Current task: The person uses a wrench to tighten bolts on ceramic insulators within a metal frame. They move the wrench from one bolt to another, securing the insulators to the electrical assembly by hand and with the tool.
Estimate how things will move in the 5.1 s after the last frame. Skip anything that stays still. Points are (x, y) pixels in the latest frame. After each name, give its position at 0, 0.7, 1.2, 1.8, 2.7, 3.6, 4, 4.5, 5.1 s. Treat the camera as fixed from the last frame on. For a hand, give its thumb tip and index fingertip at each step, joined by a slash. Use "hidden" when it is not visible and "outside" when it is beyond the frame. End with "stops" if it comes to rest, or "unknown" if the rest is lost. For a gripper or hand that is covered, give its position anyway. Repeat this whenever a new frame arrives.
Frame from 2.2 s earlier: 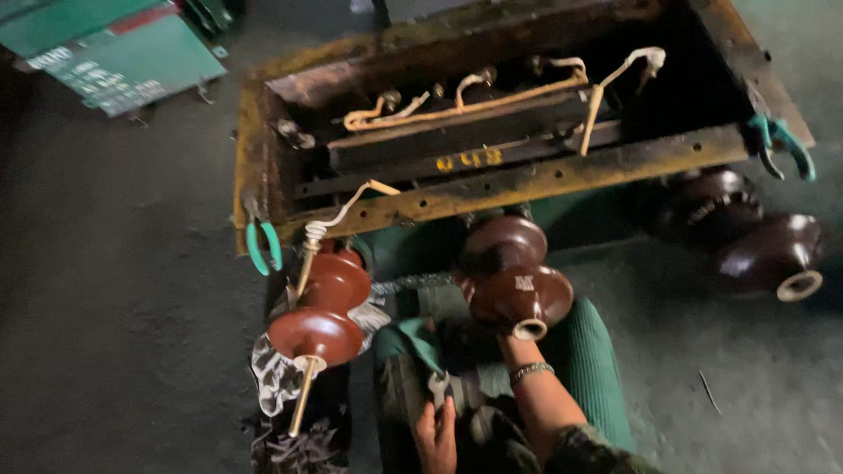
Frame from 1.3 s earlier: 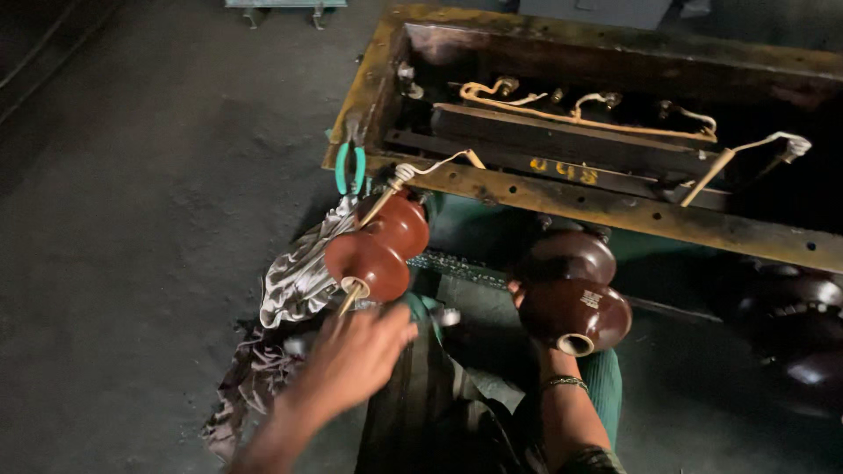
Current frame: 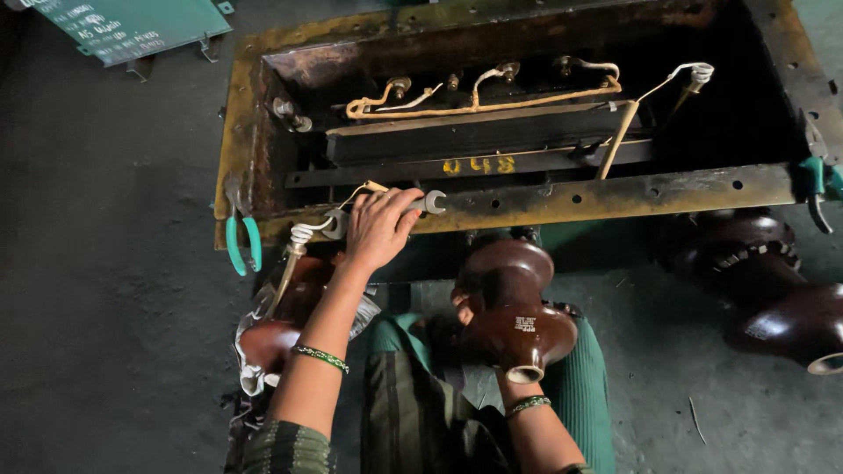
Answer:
steel open-ended wrench: (386, 213) (381, 208) (379, 201) (386, 205) (373, 247) (385, 224) (385, 273) (401, 217) (590, 450)
left hand: (419, 210)/(417, 192) (413, 208)/(410, 190) (410, 201)/(408, 184) (421, 198)/(418, 183) (414, 415)/(422, 409) (410, 215)/(400, 205) (403, 260)/(398, 262) (419, 218)/(424, 230) outside
right hand: (506, 263)/(495, 259) (521, 277)/(508, 273) (518, 281)/(503, 277) (512, 316)/(496, 314) (547, 458)/(537, 457) (590, 392)/(582, 388) (560, 315)/(554, 304) (555, 267)/(542, 243) (629, 410)/(595, 388)

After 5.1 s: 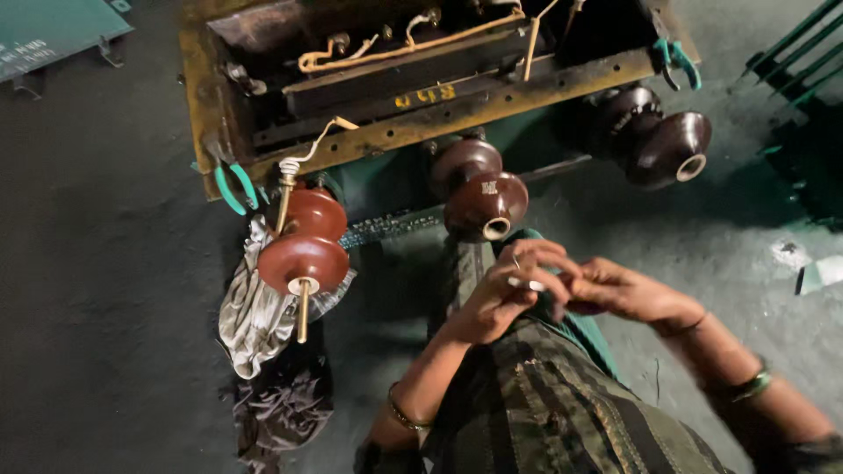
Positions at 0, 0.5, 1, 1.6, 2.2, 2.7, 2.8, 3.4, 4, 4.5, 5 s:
steel open-ended wrench: (553, 286) (542, 200) (522, 237) (506, 239) (503, 233) (515, 200) (512, 190) (547, 224) (502, 229) (501, 231) (483, 192)
left hand: (551, 291)/(558, 295) (410, 145)/(403, 145) (454, 165)/(440, 156) (456, 181)/(443, 171) (452, 182)/(437, 177) (451, 180)/(436, 177) (451, 179)/(437, 179) (441, 177)/(436, 178) stops
right hand: (577, 283)/(554, 279) (549, 204)/(555, 201) (517, 243)/(520, 242) (503, 241)/(500, 237) (506, 238)/(505, 231) (523, 213)/(522, 205) (518, 199)/(518, 198) (550, 230)/(545, 226) (496, 237)/(492, 232) (498, 241)/(494, 234) (476, 207)/(483, 207)

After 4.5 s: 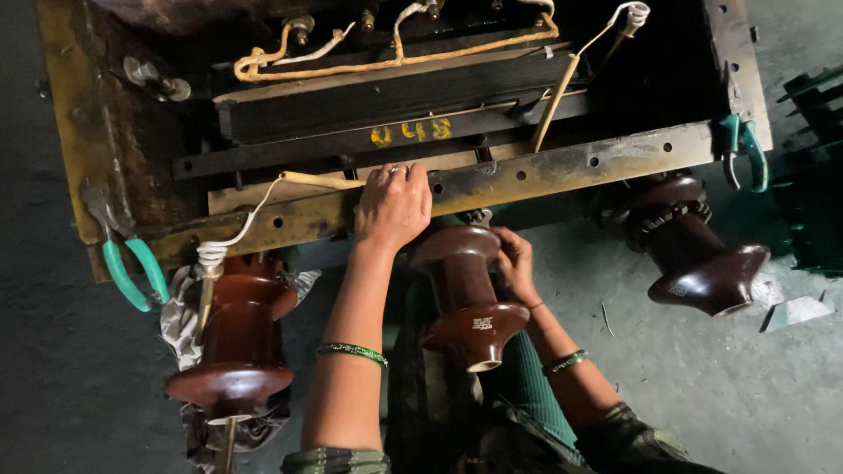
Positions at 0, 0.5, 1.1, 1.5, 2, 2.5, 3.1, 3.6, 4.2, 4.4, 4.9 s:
steel open-ended wrench: (498, 241) (490, 229) (515, 235) (530, 223) (537, 220) (531, 215) (534, 215) (564, 211) (572, 201) (574, 214) (579, 241)
right hand: (492, 247)/(488, 236) (474, 238)/(483, 237) (506, 238)/(508, 229) (516, 228)/(518, 217) (518, 223)/(515, 215) (523, 221)/(520, 214) (526, 219)/(518, 206) (533, 217)/(521, 206) (548, 209)/(544, 192) (461, 259)/(443, 250) (618, 233)/(629, 233)

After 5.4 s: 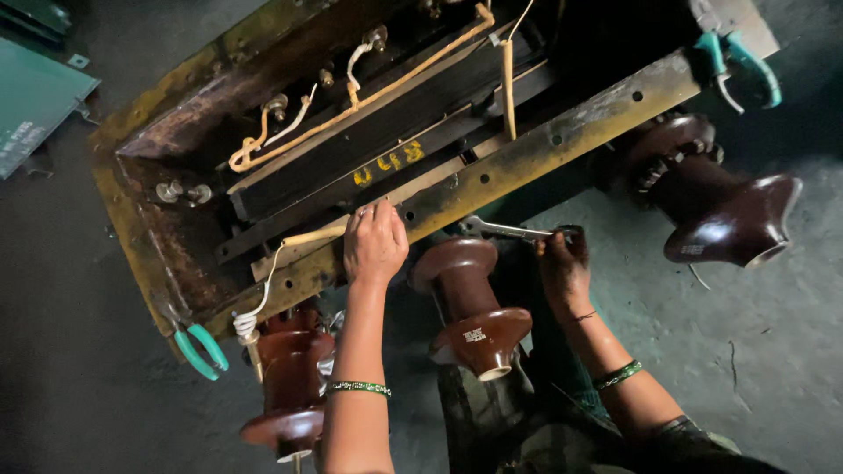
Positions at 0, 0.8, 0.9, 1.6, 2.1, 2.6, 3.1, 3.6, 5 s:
right hand: (557, 235)/(561, 231) (559, 232)/(563, 233) (567, 227)/(572, 224) (567, 238)/(567, 224) (558, 238)/(562, 237) (557, 221)/(561, 219) (557, 233)/(560, 232) (465, 262)/(452, 243) (571, 243)/(580, 241)

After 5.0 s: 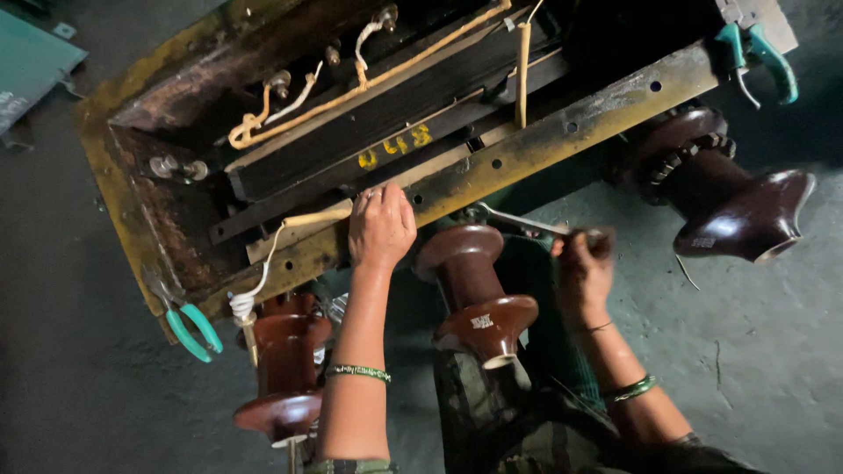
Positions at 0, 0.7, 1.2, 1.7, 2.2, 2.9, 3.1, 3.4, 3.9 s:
steel open-ended wrench: (533, 225) (542, 215) (528, 221) (535, 209) (537, 205) (542, 197) (524, 195) (440, 224) (464, 285)
left hand: (401, 195)/(397, 197) (401, 193)/(397, 197) (404, 193)/(400, 197) (404, 195)/(400, 198) (403, 193)/(399, 196) (408, 193)/(402, 195) (405, 189)/(401, 192) (417, 194)/(413, 191) (408, 178)/(403, 182)
right hand: (572, 234)/(581, 232) (568, 233)/(560, 220) (572, 226)/(573, 220) (579, 212)/(580, 203) (586, 206)/(587, 199) (594, 189)/(597, 179) (536, 206)/(524, 178) (393, 260)/(373, 236) (481, 321)/(479, 311)

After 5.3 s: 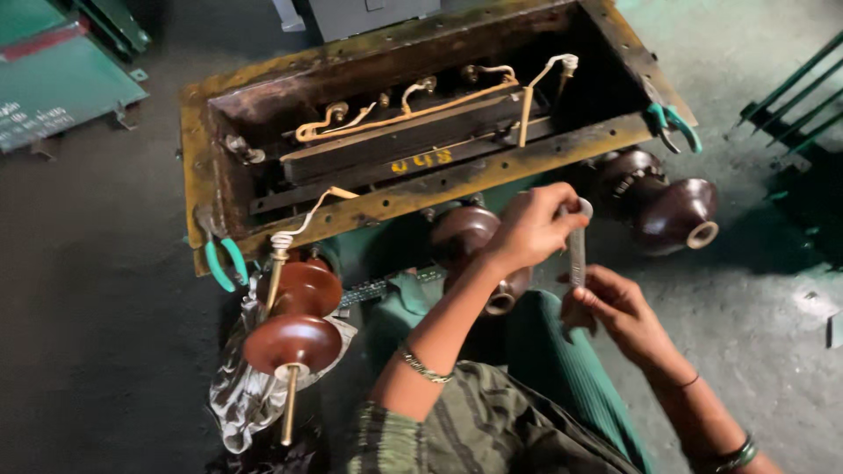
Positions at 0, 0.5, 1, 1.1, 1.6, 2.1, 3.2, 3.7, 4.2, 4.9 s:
steel open-ended wrench: (577, 257) (521, 198) (531, 208) (521, 214) (523, 211) (524, 205) (497, 146) (438, 124) (370, 156) (411, 130)
left hand: (578, 210)/(570, 206) (464, 142)/(456, 144) (472, 183)/(481, 170) (475, 187)/(486, 173) (473, 192)/(481, 176) (479, 202)/(489, 185) (482, 203)/(474, 164) (440, 184)/(442, 174) (396, 142)/(410, 151) (419, 129)/(434, 142)
right hand: (580, 290)/(571, 292) (530, 206)/(537, 200) (535, 209)/(536, 202) (530, 218)/(529, 213) (528, 225)/(537, 217) (527, 211)/(524, 205) (483, 182)/(494, 181) (441, 172)/(429, 149) (495, 219)/(491, 211) (488, 202)/(485, 215)

